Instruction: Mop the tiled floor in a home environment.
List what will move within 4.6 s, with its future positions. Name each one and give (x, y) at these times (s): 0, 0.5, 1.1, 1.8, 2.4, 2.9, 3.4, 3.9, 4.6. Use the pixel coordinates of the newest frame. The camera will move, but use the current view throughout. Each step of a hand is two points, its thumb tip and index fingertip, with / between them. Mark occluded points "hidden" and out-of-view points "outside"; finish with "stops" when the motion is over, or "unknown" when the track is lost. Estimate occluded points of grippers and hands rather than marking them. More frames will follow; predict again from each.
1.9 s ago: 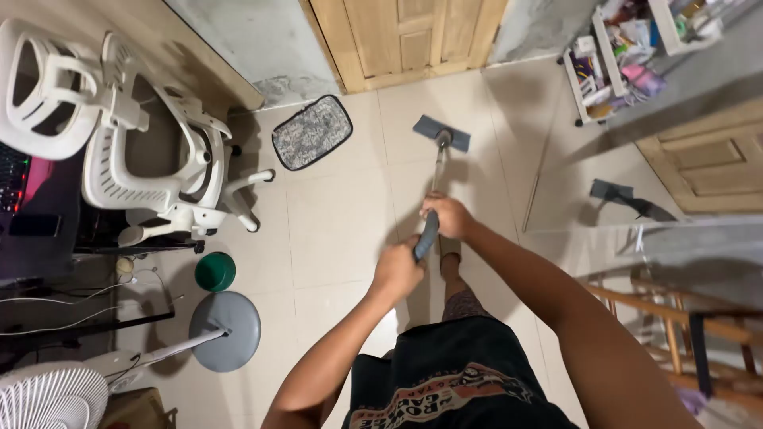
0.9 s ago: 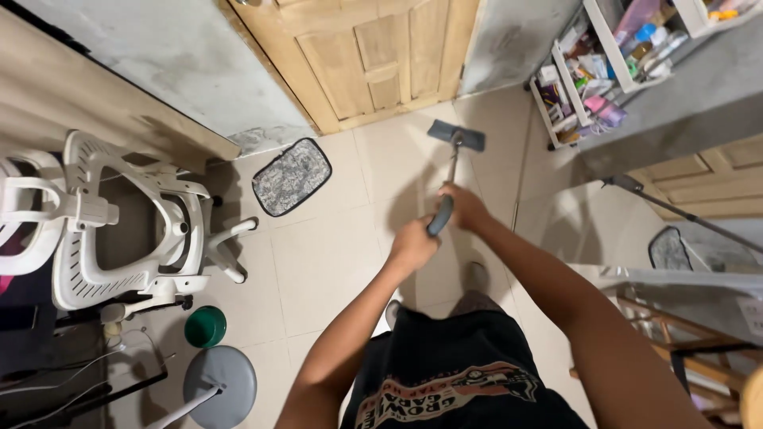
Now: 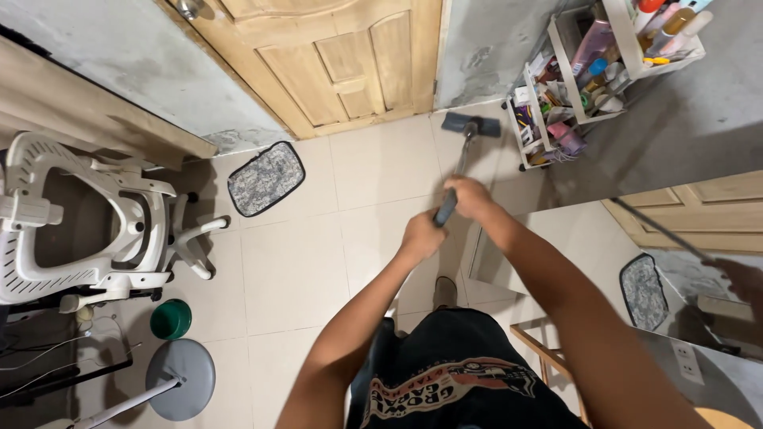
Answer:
gray flat mop: (461, 161) (473, 153) (336, 204) (274, 222) (307, 209) (407, 160) (392, 164) (430, 158) (474, 154)
left hand: (442, 232)/(443, 211) (449, 221)/(451, 205) (310, 292)/(309, 271) (254, 311)/(254, 290) (263, 304)/(277, 281) (366, 230)/(378, 213) (364, 242)/(369, 225) (395, 233)/(401, 222) (431, 220)/(436, 210)
right hand: (449, 196)/(445, 193) (457, 185)/(457, 184) (315, 247)/(323, 247) (267, 263)/(281, 260) (299, 248)/(308, 246) (394, 195)/(399, 196) (388, 206)/(384, 204) (414, 201)/(420, 200) (447, 195)/(456, 194)

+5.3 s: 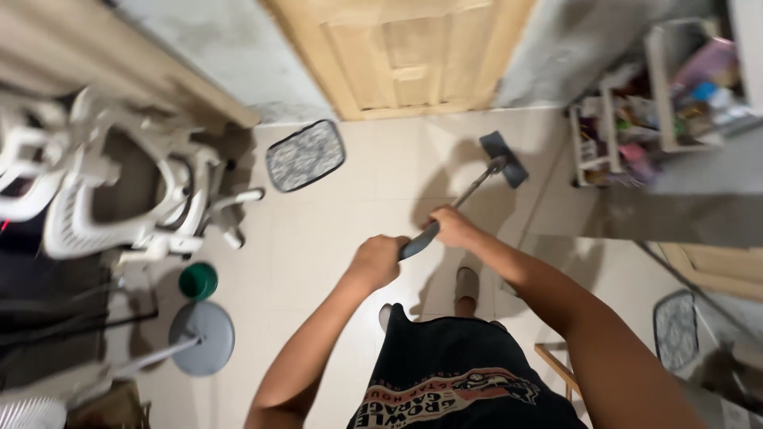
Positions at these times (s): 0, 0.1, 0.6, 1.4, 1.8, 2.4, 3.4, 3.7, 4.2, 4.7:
gray flat mop: (466, 194) (416, 210) (308, 243) (316, 187) (305, 216) (242, 310) (228, 306) (229, 309) (229, 312) (228, 323)
left hand: (390, 261)/(408, 249) (338, 288)/(356, 275) (268, 344)/(274, 336) (294, 276)/(302, 263) (274, 307)/(285, 293) outside/(226, 416) (219, 409)/(218, 397) (226, 414)/(228, 405) (225, 422)/(227, 408) outside/(220, 428)
right hand: (426, 228)/(427, 226) (377, 248)/(391, 248) (307, 283)/(320, 280) (324, 232)/(329, 228) (307, 253)/(319, 248) (267, 351)/(263, 352) (248, 337)/(254, 335) (256, 338)/(259, 337) (260, 342)/(262, 342) (263, 357)/(264, 355)

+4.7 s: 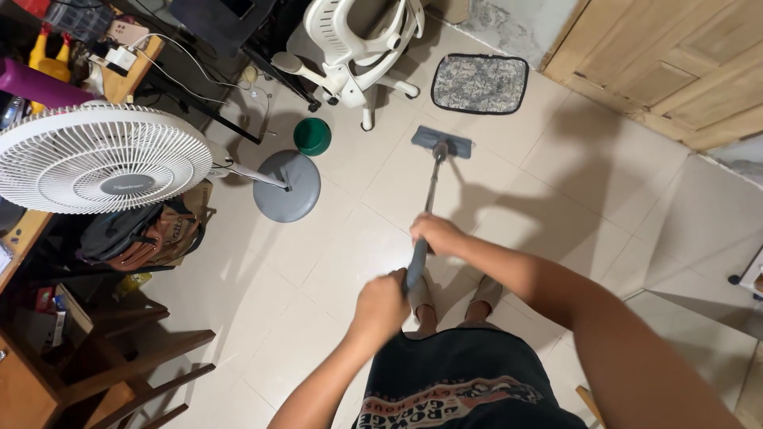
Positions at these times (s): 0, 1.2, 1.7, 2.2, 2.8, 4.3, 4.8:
gray flat mop: (430, 197) (449, 235) (568, 301) (554, 303) (514, 275) (428, 268) (475, 248)
left hand: (402, 295)/(403, 284) (372, 323)/(382, 303) (471, 329)/(487, 322) (453, 344)/(455, 336) (407, 285)/(415, 287) (311, 320)/(312, 305) (380, 290)/(395, 274)
right hand: (417, 245)/(420, 244) (414, 276)/(422, 273) (505, 295)/(514, 300) (474, 302)/(476, 304) (459, 274)/(464, 273) (365, 273)/(371, 279) (425, 247)/(438, 254)

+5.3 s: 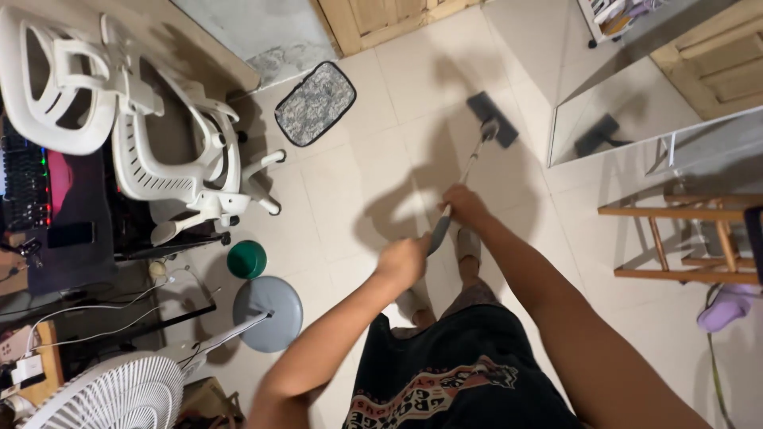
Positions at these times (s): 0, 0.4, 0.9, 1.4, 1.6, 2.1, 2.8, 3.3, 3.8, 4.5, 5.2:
gray flat mop: (466, 170) (510, 155) (535, 145) (508, 146) (455, 180) (417, 229) (505, 247) (568, 236) (612, 219) (652, 198) (638, 213)
left hand: (417, 256)/(427, 239) (459, 241)/(474, 216) (491, 209)/(492, 209) (445, 212)/(464, 200) (370, 252)/(393, 231) (310, 303)/(336, 273) (410, 301)/(428, 286) (480, 284)/(490, 271) (536, 264)/(542, 253) (580, 241)/(584, 233) (568, 254)/(572, 248)
right hand: (442, 211)/(444, 208) (481, 202)/(481, 201) (495, 185)/(506, 180) (474, 189)/(473, 184) (415, 221)/(416, 215) (381, 256)/(382, 252) (454, 268)/(454, 263) (502, 251)/(505, 254) (545, 232)/(548, 233) (579, 213)/(584, 213) (570, 222)/(577, 222)

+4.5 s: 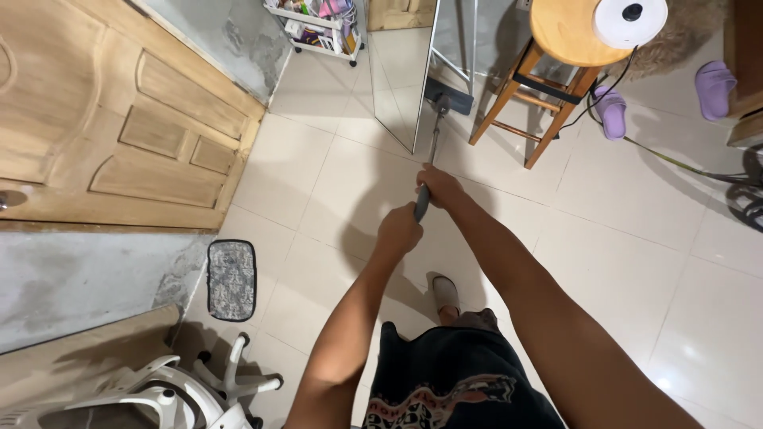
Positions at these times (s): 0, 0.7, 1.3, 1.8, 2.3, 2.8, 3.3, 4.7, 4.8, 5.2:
gray flat mop: (433, 147) (436, 163) (437, 189) (451, 277) (462, 297) (508, 263) (620, 263) (692, 215) (702, 206) (672, 186)
left hand: (415, 225)/(414, 215) (417, 241)/(418, 232) (415, 277)/(416, 263) (381, 377)/(389, 361) (396, 394)/(409, 369) (445, 348)/(449, 342) (568, 352)/(572, 337) (643, 294)/(645, 284) (651, 290)/(654, 278) (608, 241)/(613, 239)
right hand: (420, 189)/(422, 186) (420, 202)/(424, 197) (422, 231)/(427, 228) (412, 306)/(421, 309) (420, 328)/(430, 330) (457, 292)/(467, 293) (554, 290)/(559, 292) (615, 251)/(626, 250) (628, 245)/(634, 245) (589, 211)/(601, 214)

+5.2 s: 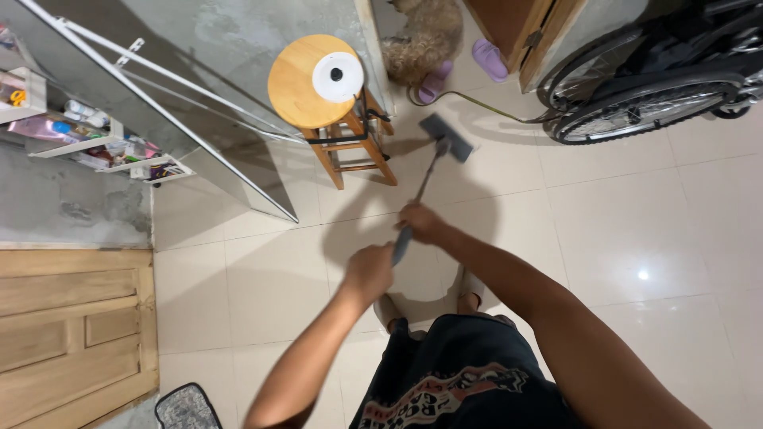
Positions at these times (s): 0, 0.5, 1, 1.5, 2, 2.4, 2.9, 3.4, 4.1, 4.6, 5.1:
gray flat mop: (422, 188) (414, 194) (469, 180) (417, 208) (498, 162) (512, 168) (451, 167) (459, 168) (508, 181) (506, 178) (552, 181)
left hand: (383, 264)/(390, 258) (349, 276)/(369, 256) (417, 245)/(423, 243) (350, 291)/(370, 261) (443, 231)/(452, 227) (468, 236)/(474, 234) (381, 230)/(381, 212) (395, 219)/(395, 201) (435, 227)/(436, 211) (431, 213)/(440, 194) (490, 211)/(495, 194)
right hand: (396, 228)/(405, 226) (384, 233)/(391, 232) (432, 216)/(442, 219) (388, 253)/(391, 253) (456, 206)/(465, 201) (477, 210)/(484, 210) (408, 201)/(412, 201) (417, 203)/(421, 203) (450, 212)/(460, 215) (448, 207)/(453, 207) (489, 214)/(490, 213)

